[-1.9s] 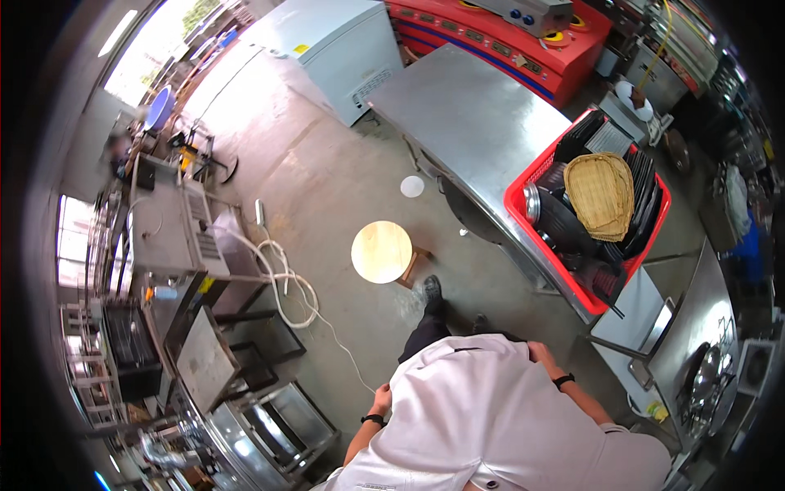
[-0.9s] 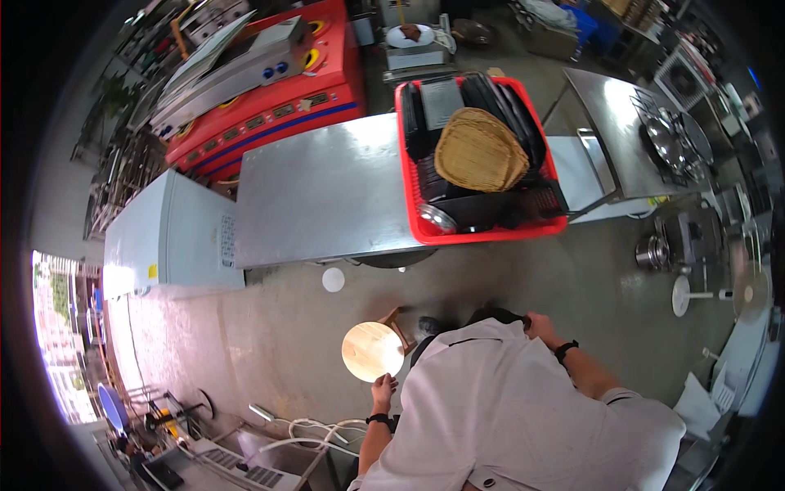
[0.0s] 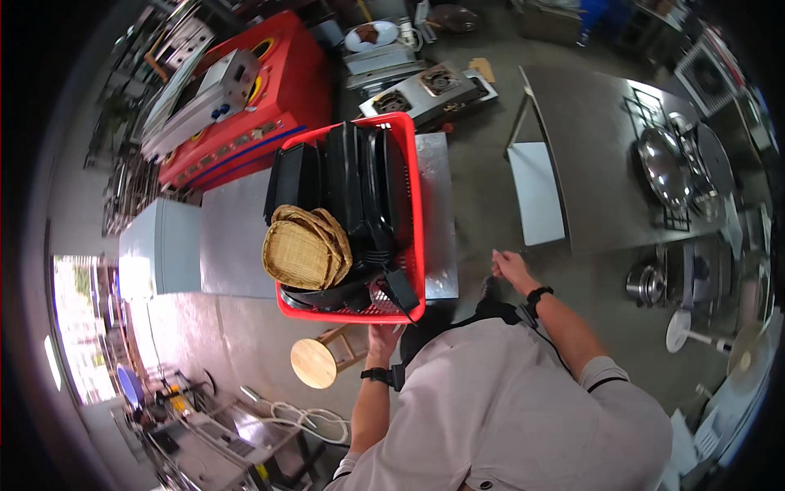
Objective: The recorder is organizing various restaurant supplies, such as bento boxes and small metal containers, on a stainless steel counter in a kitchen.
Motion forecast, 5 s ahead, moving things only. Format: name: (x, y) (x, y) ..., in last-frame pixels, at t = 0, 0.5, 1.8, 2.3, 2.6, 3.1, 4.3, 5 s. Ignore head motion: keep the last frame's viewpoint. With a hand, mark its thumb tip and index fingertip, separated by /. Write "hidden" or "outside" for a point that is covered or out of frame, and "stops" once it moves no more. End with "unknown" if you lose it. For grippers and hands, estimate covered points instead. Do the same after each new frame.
left hand: (371, 312)/(385, 303) (413, 306)/(420, 299) (447, 308)/(445, 306) (454, 302)/(453, 301) (465, 303)/(462, 302) (432, 320)/(440, 315) (378, 426)/(390, 427) (223, 330)/(224, 330)
right hand: (493, 249)/(492, 262) (466, 167)/(461, 185) (456, 178)/(458, 187) (454, 166)/(449, 173) (459, 166)/(454, 176) (462, 138)/(464, 152) (453, 302)/(462, 308) (397, 327)/(394, 340)

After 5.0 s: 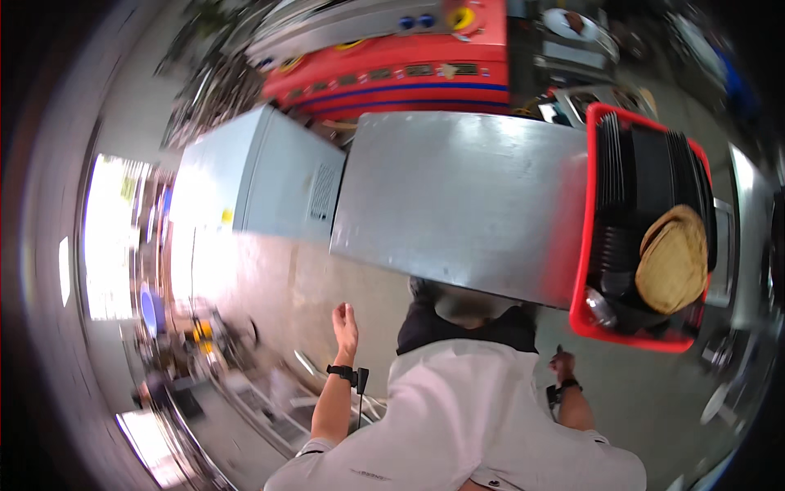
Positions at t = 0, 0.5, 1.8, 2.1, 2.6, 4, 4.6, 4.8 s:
stack of woven bamboo trays: (672, 260) (672, 260) (673, 259) (690, 236) (700, 232) (707, 227) (449, 250) (415, 249)
left hand: (348, 306)/(342, 304) (346, 220)/(335, 209) (350, 209)/(333, 199) (351, 209)/(333, 199) (351, 210)/(333, 200) (679, 233)/(681, 187) (392, 257)/(410, 223) (368, 245)/(388, 230)
right hand: (559, 343)/(552, 357) (511, 306)/(519, 300) (631, 300)/(654, 301) (647, 256)/(673, 251) (661, 239)/(678, 243) (713, 261)/(733, 255) (483, 258)/(510, 237) (441, 239)/(456, 220)

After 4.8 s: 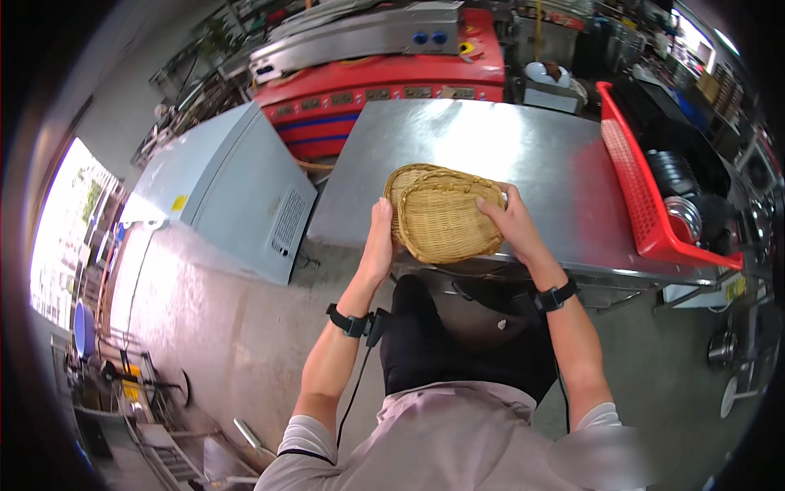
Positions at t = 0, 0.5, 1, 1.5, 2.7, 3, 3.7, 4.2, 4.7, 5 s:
stack of woven bamboo trays: (445, 214) (434, 200) (447, 201) (520, 206) (593, 202) (593, 202) (603, 205) stops
left hand: (383, 199)/(405, 195) (383, 190)/(388, 181) (398, 189)/(412, 188) (495, 207)/(488, 193) (295, 213)/(288, 208) (373, 208)/(366, 184) (582, 241)/(562, 187) (563, 230)/(562, 217) (568, 233)/(568, 223) (571, 234)/(570, 225)
right hand: (481, 196)/(490, 185) (480, 204)/(489, 192) (495, 193)/(494, 192) (569, 196)/(565, 184) (619, 237)/(640, 223) (570, 237)/(591, 206) (607, 253)/(623, 226) (698, 221)/(701, 223) (666, 132)/(689, 105) (662, 136)/(686, 109)

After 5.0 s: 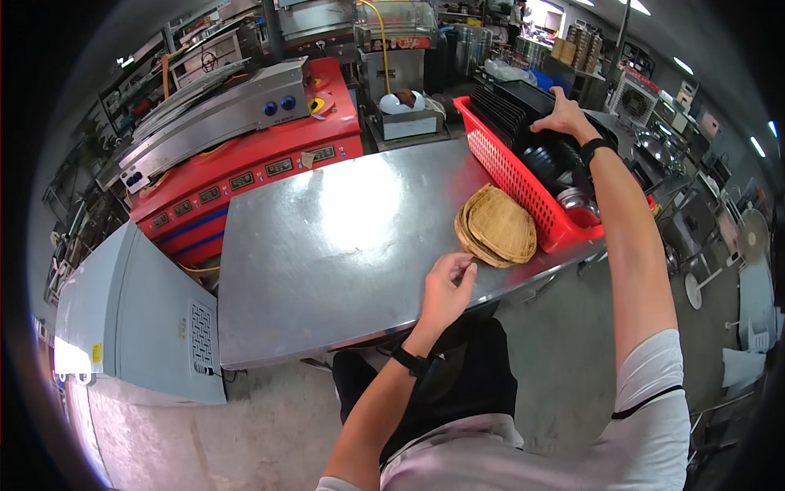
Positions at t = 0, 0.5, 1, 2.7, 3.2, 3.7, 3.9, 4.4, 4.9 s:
black bento box lid: (526, 99) (528, 99) (536, 58) (351, 270) (366, 391) (412, 454) (414, 447) (434, 465) (363, 432)
black bento box base with compartments: (526, 115) (527, 115) (529, 77) (353, 304) (408, 372) (456, 435) (454, 431) (474, 449) (462, 399)
left hand: (472, 266)/(468, 257) (473, 268)/(470, 257) (471, 264)/(465, 253) (326, 312)/(261, 259) (415, 431)/(323, 339) (425, 470)/(397, 407) (422, 461)/(399, 403) (433, 483)/(424, 430) (405, 474)/(339, 395)
right hand: (534, 128)/(553, 91) (538, 120)/(551, 90) (546, 98)/(570, 62) (388, 308)/(392, 243) (418, 434)/(400, 340) (455, 455)/(428, 398) (454, 459)/(429, 396) (480, 467)/(455, 420) (484, 444)/(471, 341)

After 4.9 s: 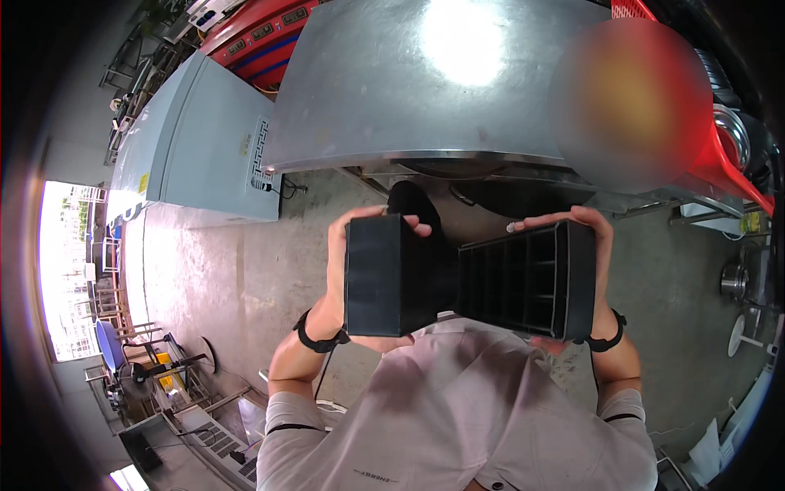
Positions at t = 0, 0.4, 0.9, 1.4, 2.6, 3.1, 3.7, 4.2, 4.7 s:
black bento box lid: (390, 274) (430, 277) (381, 207) (390, 85) (389, 75) stops
black bento box base with compartments: (530, 279) (524, 283) (568, 248) (579, 254) (575, 237) (566, 229) (560, 219) (539, 251) (558, 222)
left hand: (418, 348)/(377, 213) (447, 339)/(424, 197) (313, 203)/(370, 135) (344, 35)/(402, 44) (346, 43)/(354, 75) (422, 162)/(423, 151) (456, 220)/(473, 210) (480, 193)/(505, 138) (466, 165)/(487, 142)
right hand: (525, 352)/(573, 206) (517, 359)/(552, 210) (639, 273)/(578, 158) (659, 222)/(561, 151) (661, 198)/(564, 132) (660, 210)/(556, 126) (641, 252)/(569, 119) (624, 173)/(529, 131) (629, 231)/(563, 124)

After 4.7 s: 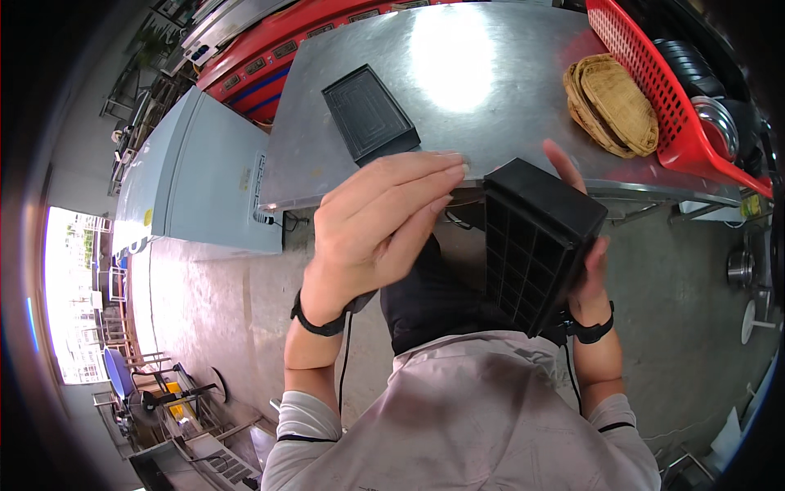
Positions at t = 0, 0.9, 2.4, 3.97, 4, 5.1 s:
black bento box lid: (370, 115) (370, 115) (370, 115) (370, 115) (370, 115) (386, 122)
black bento box base with compartments: (540, 245) (547, 235) (540, 205) (467, 185) (469, 160) (500, 112)
left hand: (444, 201)/(459, 178) (468, 247)/(444, 165) (478, 255)/(437, 156) (380, 132)/(373, 116) (366, 126)/(357, 109) (356, 132)/(343, 105)
right hand: (607, 250)/(542, 145) (643, 214)/(560, 138) (586, 238)/(541, 178) (499, 228)/(508, 160) (505, 208)/(513, 148) (548, 156)/(531, 120)

